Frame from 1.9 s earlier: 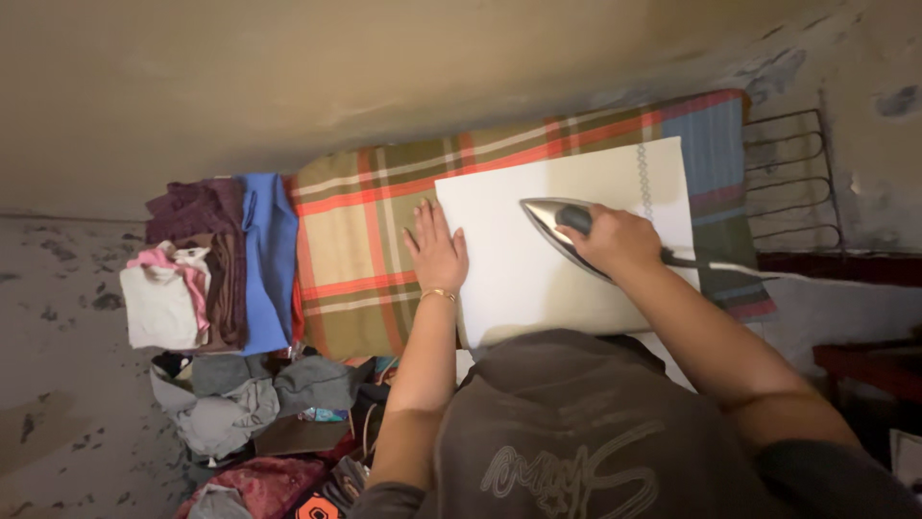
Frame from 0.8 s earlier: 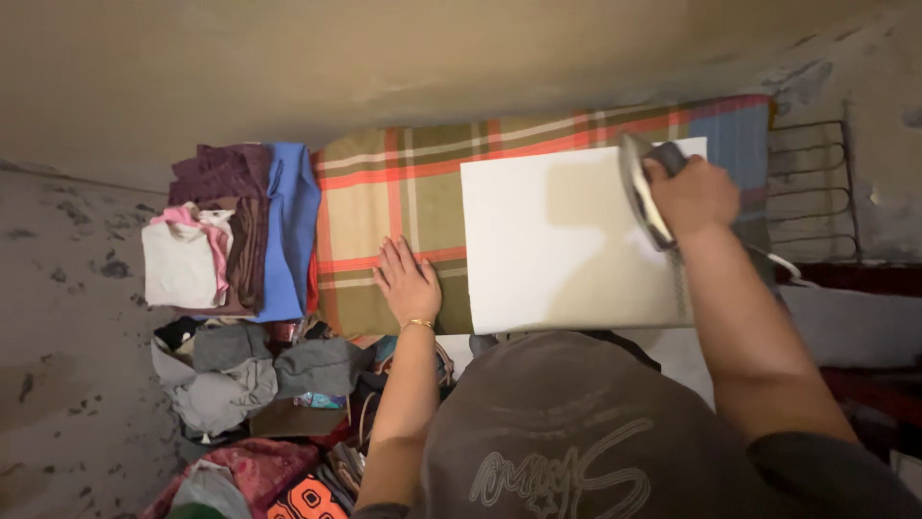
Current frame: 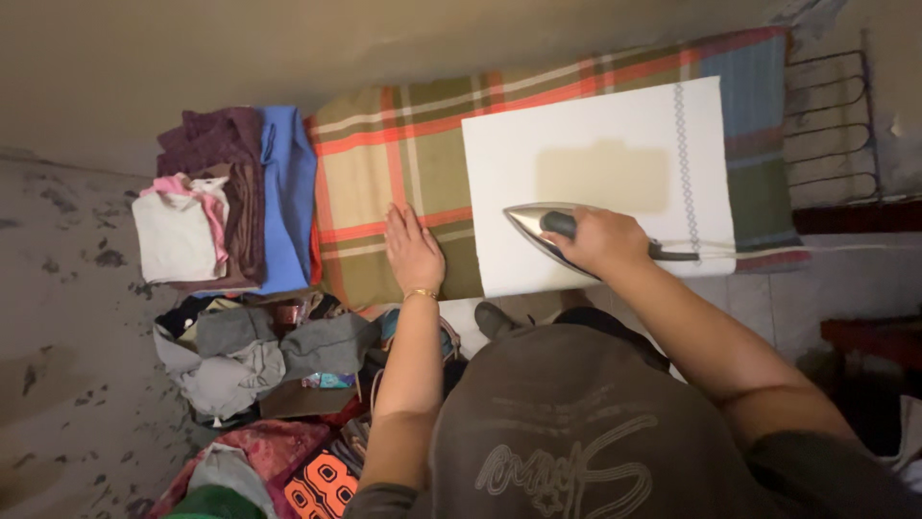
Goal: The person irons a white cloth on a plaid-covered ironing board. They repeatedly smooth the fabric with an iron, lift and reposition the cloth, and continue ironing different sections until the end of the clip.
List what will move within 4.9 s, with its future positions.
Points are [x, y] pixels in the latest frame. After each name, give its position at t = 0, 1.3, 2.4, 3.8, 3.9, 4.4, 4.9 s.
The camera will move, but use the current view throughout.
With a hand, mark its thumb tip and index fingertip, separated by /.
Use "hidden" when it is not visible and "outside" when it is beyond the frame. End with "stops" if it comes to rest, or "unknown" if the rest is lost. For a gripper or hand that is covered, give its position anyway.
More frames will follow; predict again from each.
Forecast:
steam iron with dark handle: [562, 239] [635, 210] [602, 165] [781, 167] stops
white cloth with embroidered stripe: [598, 187] [598, 187] [598, 187] [591, 177] [592, 178] [603, 201] [610, 203]
left hand: [425, 232]/[405, 206] [427, 239]/[408, 213] [425, 235]/[408, 209] [552, 129]/[553, 103] [553, 128]/[554, 107] [553, 152]/[556, 153] [554, 159]/[556, 154]
right hand: [546, 234]/[574, 222] [607, 196]/[649, 201] [587, 142]/[625, 154] [821, 111]/[855, 142] [819, 112]/[853, 142] [808, 115]/[846, 145] [813, 120]/[848, 142]

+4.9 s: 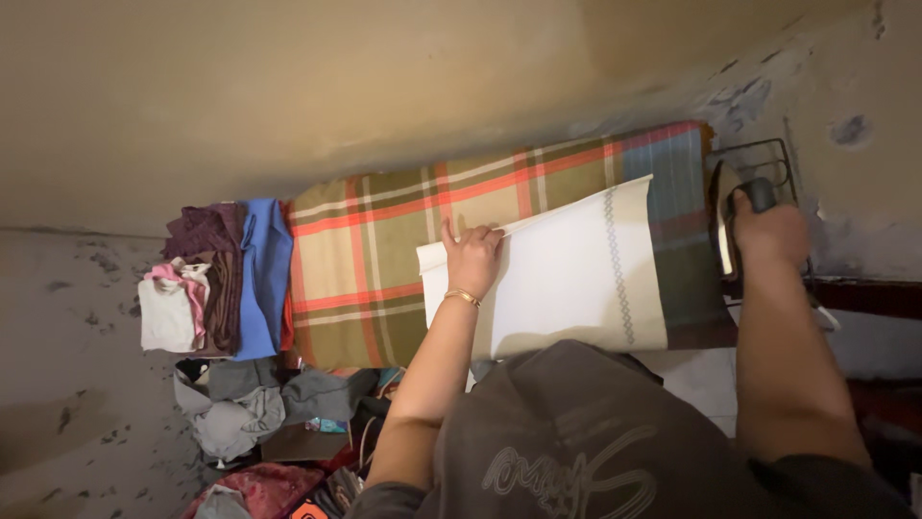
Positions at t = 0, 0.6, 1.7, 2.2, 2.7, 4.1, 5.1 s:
steam iron with dark handle: [739, 222] [756, 204] [756, 204] [756, 204] [756, 204] [756, 204] [732, 203]
white cloth with embroidered stripe: [547, 281] [550, 288] [550, 224] [548, 198] [554, 221] [543, 233] [543, 233]
left hand: [498, 241]/[500, 236] [451, 262]/[458, 254] [392, 144]/[390, 142] [410, 102]/[409, 98] [460, 134]/[449, 119] [448, 329]/[440, 298] [433, 327]/[416, 314]
right hand: [735, 195]/[774, 211] [623, 208]/[621, 187] [647, 91]/[654, 86] [631, 48]/[646, 43] [592, 90]/[611, 68] [638, 324]/[659, 298] [727, 187]/[762, 175]

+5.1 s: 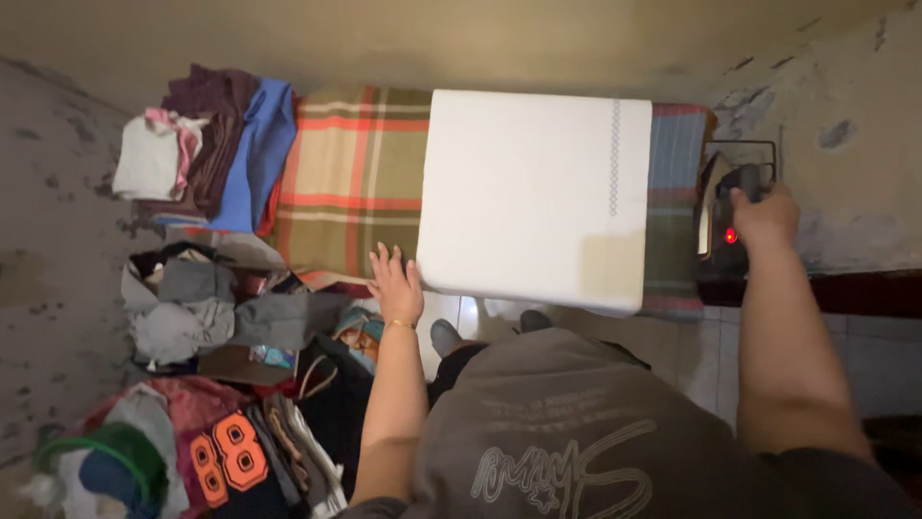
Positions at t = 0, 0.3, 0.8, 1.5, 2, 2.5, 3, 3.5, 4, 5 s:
steam iron with dark handle: [728, 211] [725, 221] [741, 213] [544, 172] [453, 203] [440, 255] [463, 184] [576, 215] [622, 219] [539, 183]
white cloth with embroidered stripe: [536, 199] [536, 199] [536, 199] [536, 199] [524, 208] [522, 204] [514, 209] [522, 198] stops
left hand: [413, 266]/[396, 249] [416, 269]/[398, 250] [418, 275]/[398, 254] [405, 286]/[387, 264] [417, 306]/[395, 293] [412, 310]/[409, 312] [401, 314]/[399, 315] [437, 240]/[424, 223] [498, 216]/[481, 185] [404, 268]/[380, 246]
right hand: [734, 189]/[767, 186] [733, 184]/[739, 190] [752, 179]/[773, 191] [521, 157]/[557, 149] [426, 198]/[456, 183] [414, 256]/[441, 236] [440, 167]/[472, 157] [559, 195]/[597, 199] [619, 195]/[653, 209] [523, 165]/[557, 161]

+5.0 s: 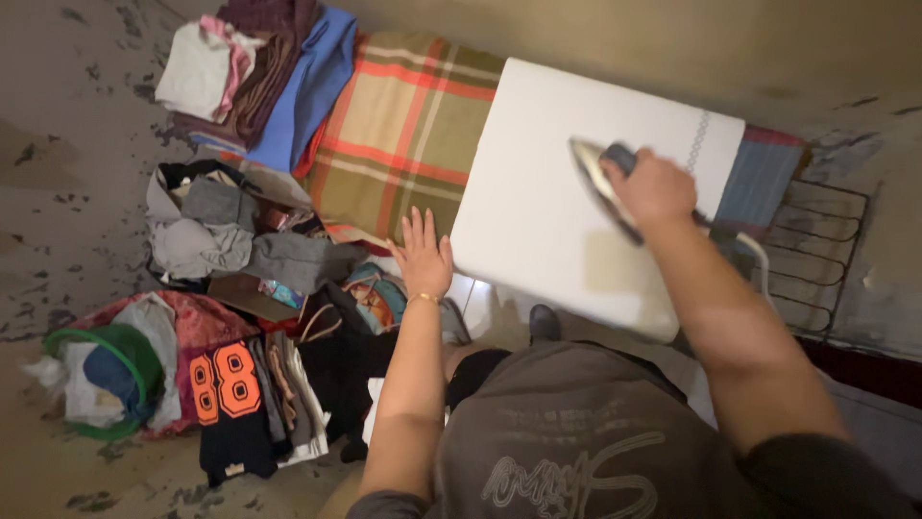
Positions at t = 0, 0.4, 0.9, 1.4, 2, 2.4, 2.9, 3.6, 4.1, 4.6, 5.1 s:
steam iron with dark handle: [611, 185] [605, 150] [543, 118] [585, 184] [681, 209] [584, 209] [517, 192] [462, 227] [470, 233] [481, 228] [553, 233]
white cloth with embroidered stripe: [588, 198] [588, 198] [588, 198] [588, 198] [588, 198] [588, 198] [588, 198] [576, 186] [575, 187] [576, 180] [581, 196]
left hand: [446, 240]/[427, 211] [444, 241]/[427, 212] [442, 240]/[424, 213] [443, 239]/[425, 211] [444, 237]/[425, 209] [442, 238]/[423, 211] [434, 243]/[409, 218] [442, 276]/[438, 271] [429, 285]/[433, 291] [431, 288]/[432, 292] [417, 274]/[411, 267]
right hand: [605, 163]/[640, 168] [595, 124]/[633, 125] [528, 96]/[563, 94] [579, 162]/[614, 165] [680, 182]/[716, 201] [571, 190]/[607, 194] [496, 182]/[530, 179] [444, 227]/[474, 213] [451, 229]/[485, 216] [459, 222]/[498, 212] [538, 222]/[578, 226]

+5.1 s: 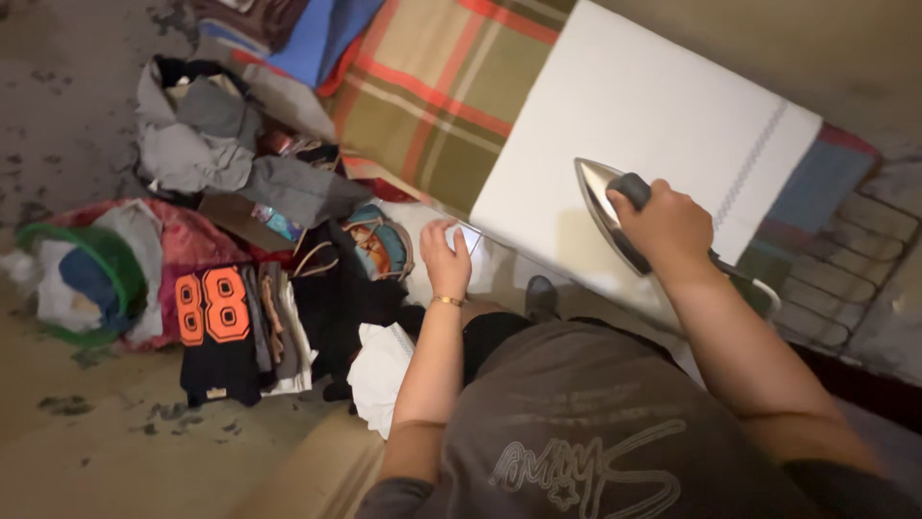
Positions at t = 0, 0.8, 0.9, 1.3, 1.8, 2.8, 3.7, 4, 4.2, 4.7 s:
steam iron with dark handle: [618, 211] [822, 317] [835, 323] [882, 310] [873, 287] [860, 271] [867, 288] stops
white cloth with embroidered stripe: [641, 161] [641, 161] [641, 161] [641, 161] [641, 161] [641, 161] [640, 181] [638, 181] [637, 185] [634, 190]
left hand: [461, 232]/[456, 224] [594, 205]/[588, 163] [593, 205]/[588, 164] [589, 203]/[585, 166] [587, 202]/[585, 168] [576, 200]/[577, 174] [501, 231]/[475, 201] [498, 234]/[462, 203] [491, 239]/[462, 209] [489, 258]/[490, 255]
right hand: [610, 197]/[650, 207] [794, 287]/[818, 323] [813, 289]/[834, 326] [872, 277]/[897, 314] [875, 252]/[894, 289] [858, 237]/[870, 275] [656, 338]/[675, 342] [645, 326]/[660, 321] [641, 326]/[650, 323] [657, 325]/[679, 333]

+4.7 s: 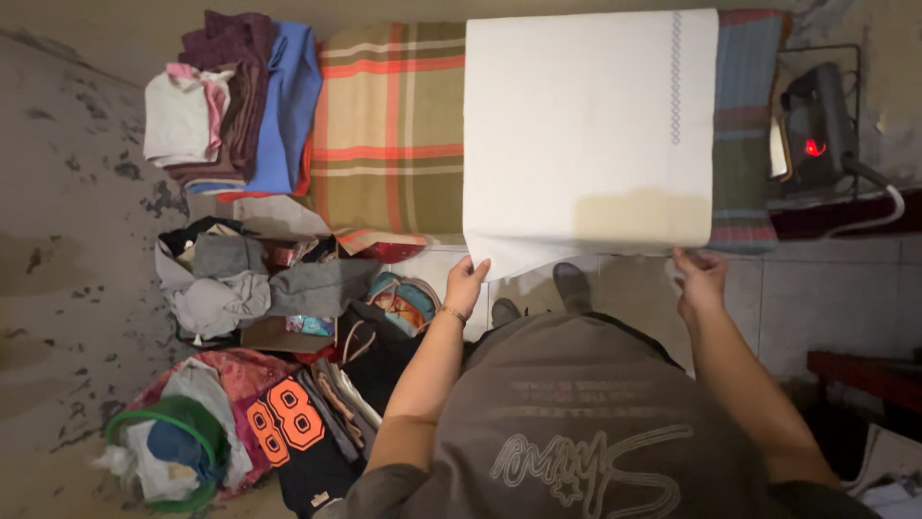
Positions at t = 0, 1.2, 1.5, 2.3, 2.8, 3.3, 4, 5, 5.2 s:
steam iron with dark handle: [810, 133] [810, 133] [810, 133] [810, 133] [810, 133] [810, 133] [810, 133] [839, 124] [843, 125]
white cloth with embroidered stripe: [591, 137] [601, 142] [598, 137] [596, 125] outside [611, 88] stops
left hand: [489, 260]/[490, 257] [490, 256]/[496, 249] [489, 254]/[496, 247] [481, 228]/[489, 221] outside [469, 180]/[476, 174] [475, 187]/[462, 169] [544, 190]/[543, 152] [542, 190]/[542, 154]
right hand: [672, 246]/[701, 243] [707, 235]/[706, 218] [721, 223]/[712, 198] [721, 193]/[709, 187] outside [718, 147]/[713, 152] [741, 170]/[753, 175] [832, 106]/[867, 114] [827, 105]/[868, 110]

